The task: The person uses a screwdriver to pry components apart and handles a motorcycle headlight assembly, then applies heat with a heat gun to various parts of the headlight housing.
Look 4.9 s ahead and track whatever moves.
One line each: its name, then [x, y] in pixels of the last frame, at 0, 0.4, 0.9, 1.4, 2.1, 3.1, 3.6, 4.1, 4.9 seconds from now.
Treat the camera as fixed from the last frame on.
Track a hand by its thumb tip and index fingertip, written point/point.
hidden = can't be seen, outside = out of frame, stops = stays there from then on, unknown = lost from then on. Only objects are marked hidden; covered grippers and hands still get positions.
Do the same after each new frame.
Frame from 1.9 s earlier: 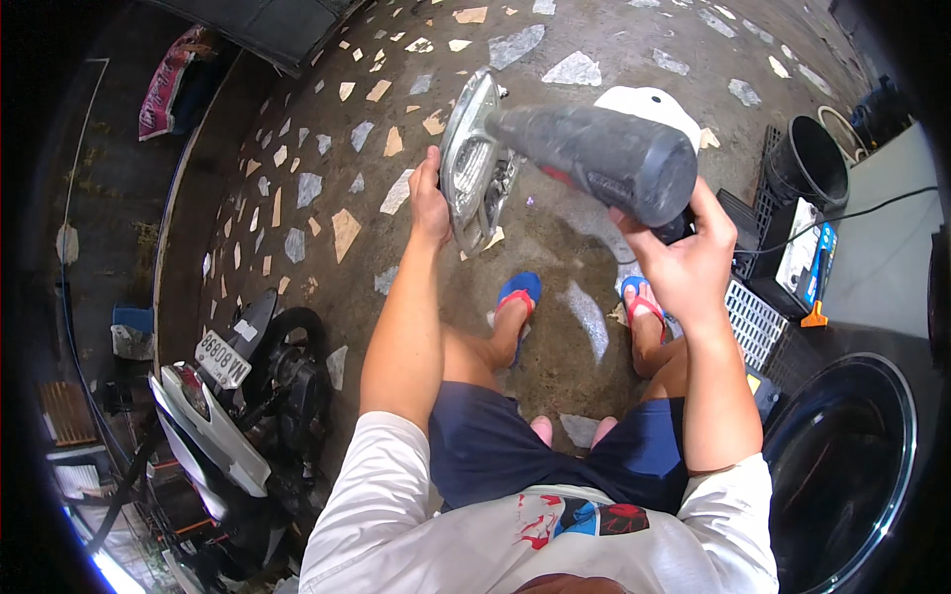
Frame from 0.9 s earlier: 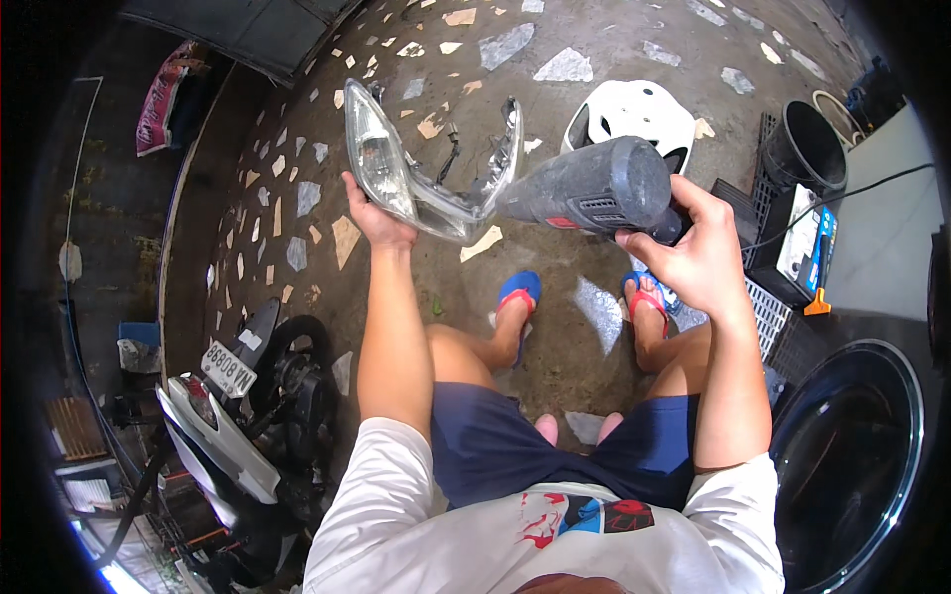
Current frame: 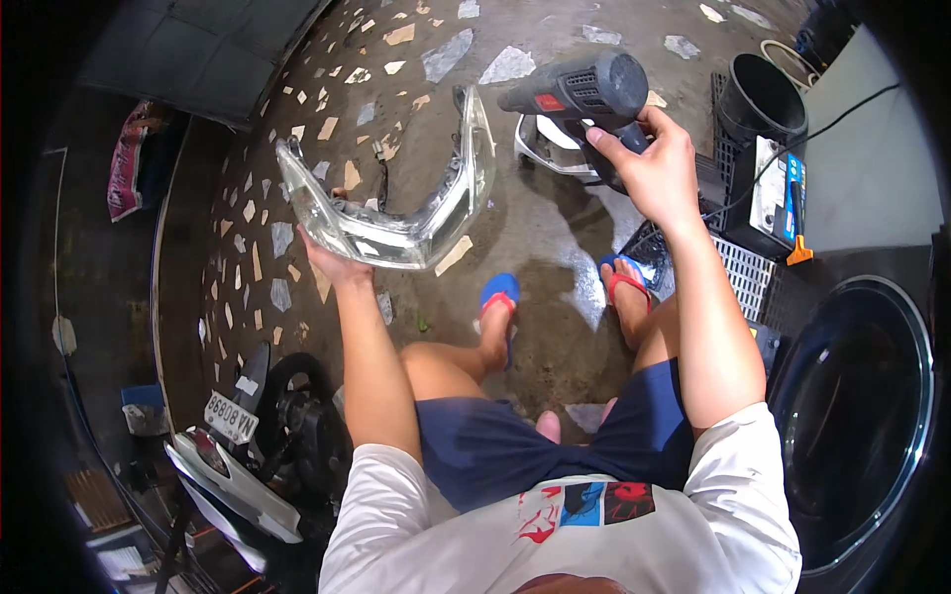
motorcycle headlight assembly: [389, 226] [376, 223] [366, 227] [378, 230] [371, 225] [364, 222] [362, 222] [366, 277] [388, 224]
dark gray heat gun: [584, 97] [575, 111] [553, 135] [574, 98] [554, 133] [500, 183] [499, 182] [581, 107] [565, 123]
left hand: [304, 221]/[323, 190] [292, 230]/[305, 198] [288, 239]/[299, 210] [293, 231]/[306, 198] [288, 236]/[305, 202] [295, 245]/[308, 206] [301, 240]/[314, 202] [258, 310]/[285, 244] [311, 236]/[345, 194]
right hand: [595, 138]/[622, 127] [589, 153]/[610, 138] [583, 175]/[589, 151] [589, 144]/[601, 125] [577, 173]/[592, 153] [539, 223]/[551, 195] [538, 222]/[554, 195] [605, 147]/[613, 127] [589, 172]/[594, 150]

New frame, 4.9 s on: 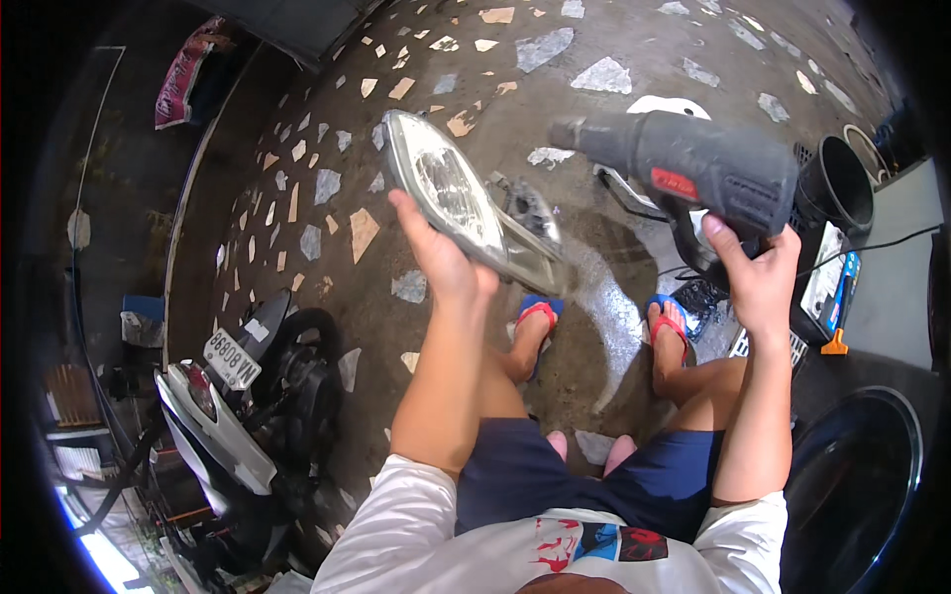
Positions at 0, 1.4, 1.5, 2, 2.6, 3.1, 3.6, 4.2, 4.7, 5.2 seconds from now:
motorcycle headlight assembly: [473, 211] [509, 181] [510, 180] [451, 172] [437, 161] [449, 158] [449, 160] [451, 165] [446, 170] [439, 174]
dark gray heat gun: [695, 168] [696, 165] [703, 162] [659, 219] [659, 221] [657, 215] [654, 215] [652, 221] [646, 225] [634, 233]
left hand: [382, 201]/[429, 164] [475, 180]/[491, 177] [478, 180]/[494, 177] [411, 168]/[435, 162] [412, 170]/[423, 162] [426, 168]/[435, 157] [420, 169]/[433, 161] [413, 170]/[432, 162] [401, 170]/[423, 161] [391, 173]/[413, 157]
right hand: [706, 226]/[714, 205] [705, 235]/[721, 206] [713, 227]/[728, 200] [688, 279]/[704, 234] [695, 287]/[715, 240] [694, 279]/[714, 233] [687, 280]/[708, 236] [674, 279]/[705, 237] [681, 283]/[703, 241] [675, 292]/[693, 245]

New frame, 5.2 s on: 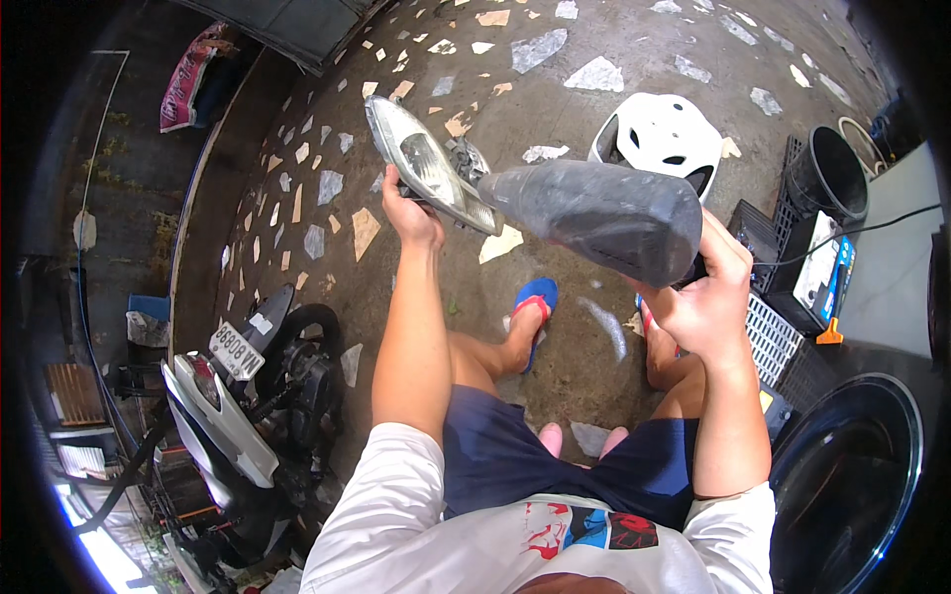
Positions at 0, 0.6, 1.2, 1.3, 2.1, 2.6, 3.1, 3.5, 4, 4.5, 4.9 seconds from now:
motorcycle headlight assembly: [432, 171] [424, 186] [424, 197] [425, 197] [431, 200] [433, 206] [438, 219] [434, 222] [434, 200] [430, 182] [432, 184]
dark gray heat gun: [602, 214] [594, 225] [605, 222] [609, 219] [639, 189] [668, 159] [706, 127] [718, 124] [695, 138] [650, 160] [645, 165]
left hand: [388, 170]/[408, 155] [363, 184]/[383, 156] [347, 196]/[366, 164] [344, 197]/[363, 164] [343, 199]/[358, 168] [343, 194]/[362, 164] [347, 189]/[368, 159] [344, 188]/[368, 159] [343, 196]/[362, 165] [343, 215]/[355, 184] [340, 219]/[358, 182]
right hand: [645, 269]/[659, 223] [639, 279]/[652, 232] [646, 274]/[661, 229] [648, 272]/[663, 227] [662, 244]/[681, 205] [681, 210]/[701, 187] [708, 173]/[723, 162] [721, 166]/[731, 157] [699, 184]/[714, 170] [658, 207]/[678, 185] [652, 211]/[677, 196]

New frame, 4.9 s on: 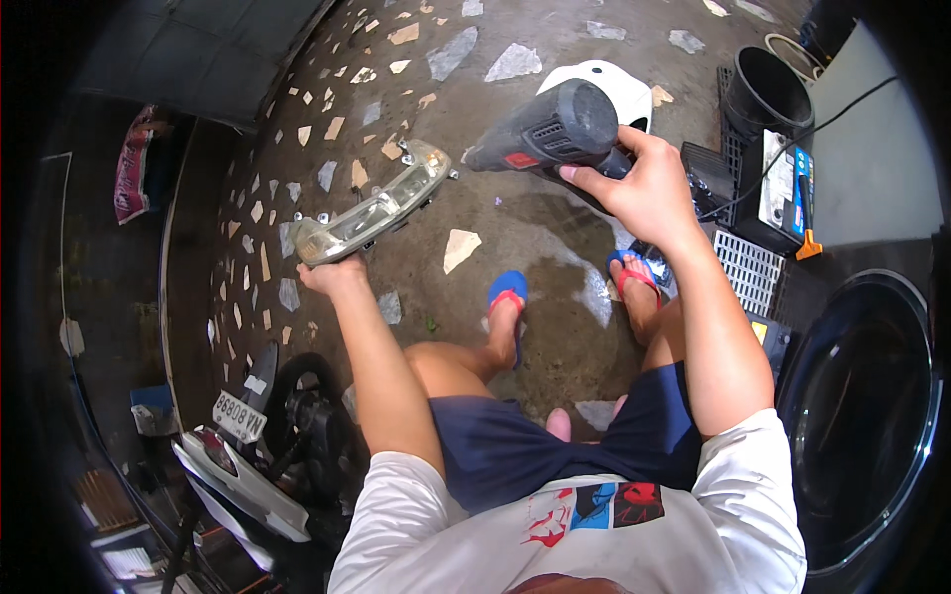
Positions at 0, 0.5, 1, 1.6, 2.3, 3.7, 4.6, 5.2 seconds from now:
motorcycle headlight assembly: [374, 211] [366, 217] [388, 197] [429, 182] [392, 209] [374, 218] [374, 220] [389, 230]
dark gray heat gun: [553, 134] [508, 168] [500, 166] [553, 111] [526, 199] [504, 194] [527, 165] [564, 118]
left hand: [298, 267]/[306, 227] [305, 247]/[309, 215] [342, 201]/[361, 189] [389, 183]/[408, 183] [328, 208]/[346, 183] [313, 223]/[328, 191] [300, 245]/[311, 211] [299, 233]/[311, 204]
right hand: [570, 175]/[595, 153] [550, 210]/[569, 179] [547, 214]/[556, 173] [584, 163]/[597, 136] [564, 237]/[586, 200] [551, 235]/[567, 193] [569, 206]/[587, 174] [592, 157]/[609, 136]

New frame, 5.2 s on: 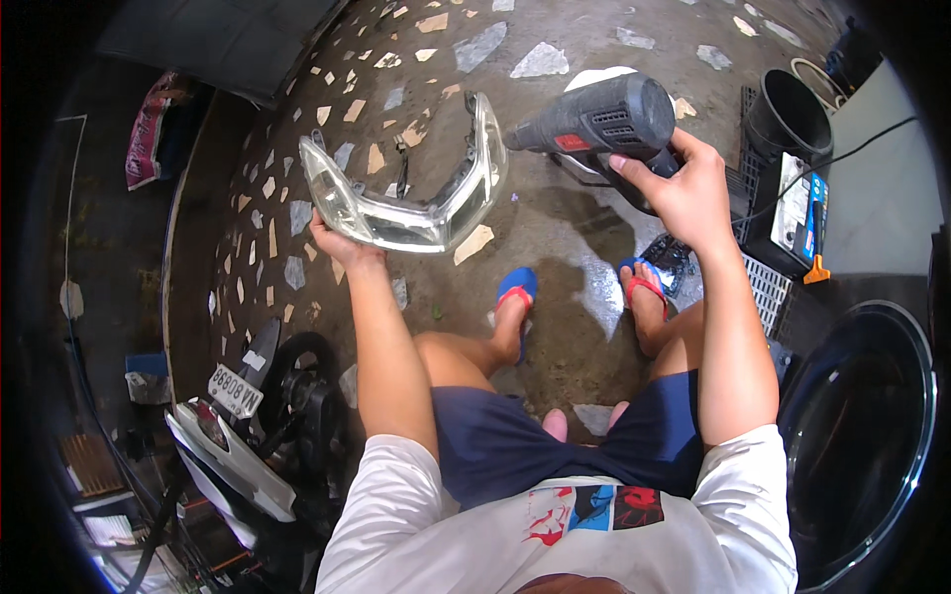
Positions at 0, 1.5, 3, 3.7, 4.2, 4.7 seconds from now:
motorcycle headlight assembly: [407, 215] [409, 225] [544, 436] [555, 446] [566, 452] [578, 442]
dark gray heat gun: [602, 122] [764, 380] [767, 390] stops
left hand: [316, 210]/[331, 182] [342, 230]/[366, 196] [416, 383]/[459, 351] [438, 412]/[443, 399] [398, 407]/[408, 365] [516, 458]/[445, 399]
right hand: [621, 163]/[639, 144] [753, 397]/[752, 394] [719, 363]/[714, 337] [682, 381]/[703, 331] [734, 346]/[721, 270] [707, 341]/[710, 282]

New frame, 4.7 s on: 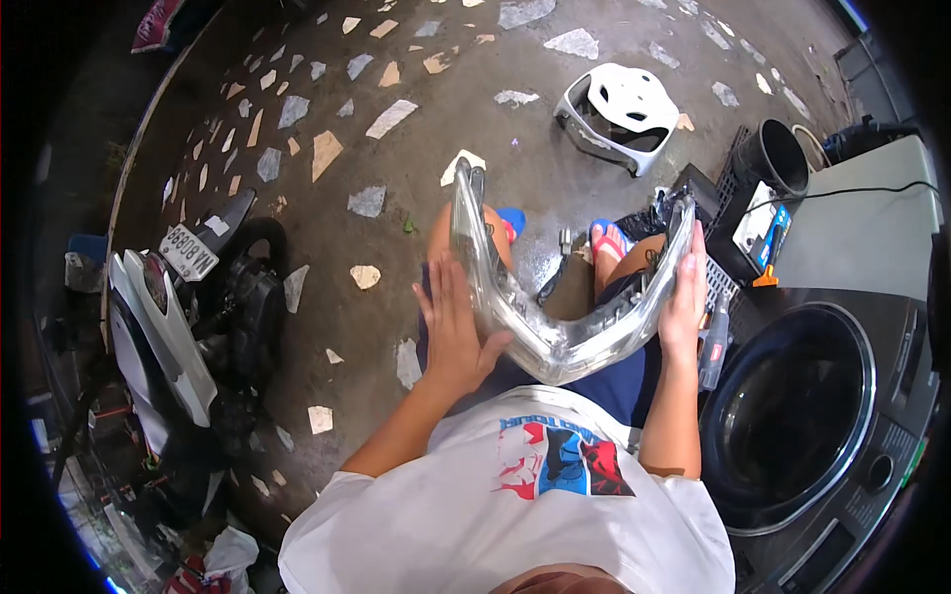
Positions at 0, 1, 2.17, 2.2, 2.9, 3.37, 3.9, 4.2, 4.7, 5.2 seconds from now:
motorcycle headlight assembly: [562, 339] [585, 325] [567, 321] [568, 321] [539, 303] [536, 308] [539, 311] [560, 238] [640, 144] [593, 182]
left hand: [511, 334]/[452, 264] [483, 225]/[424, 183] [455, 300]/[453, 267] [446, 299]/[456, 265] [391, 274]/[418, 268] [372, 296]/[383, 291] [430, 269]/[506, 255] [453, 227]/[534, 202] [526, 191]/[594, 177] [499, 157]/[589, 167]
right hand: [694, 256]/[696, 225] [685, 244]/[694, 216] [690, 250]/[709, 219] [695, 251]/[714, 220] [605, 450]/[607, 456] [606, 409]/[617, 398] [711, 275]/[699, 248] [720, 234]/[750, 185] [475, 299]/[464, 137] [541, 400]/[549, 304]

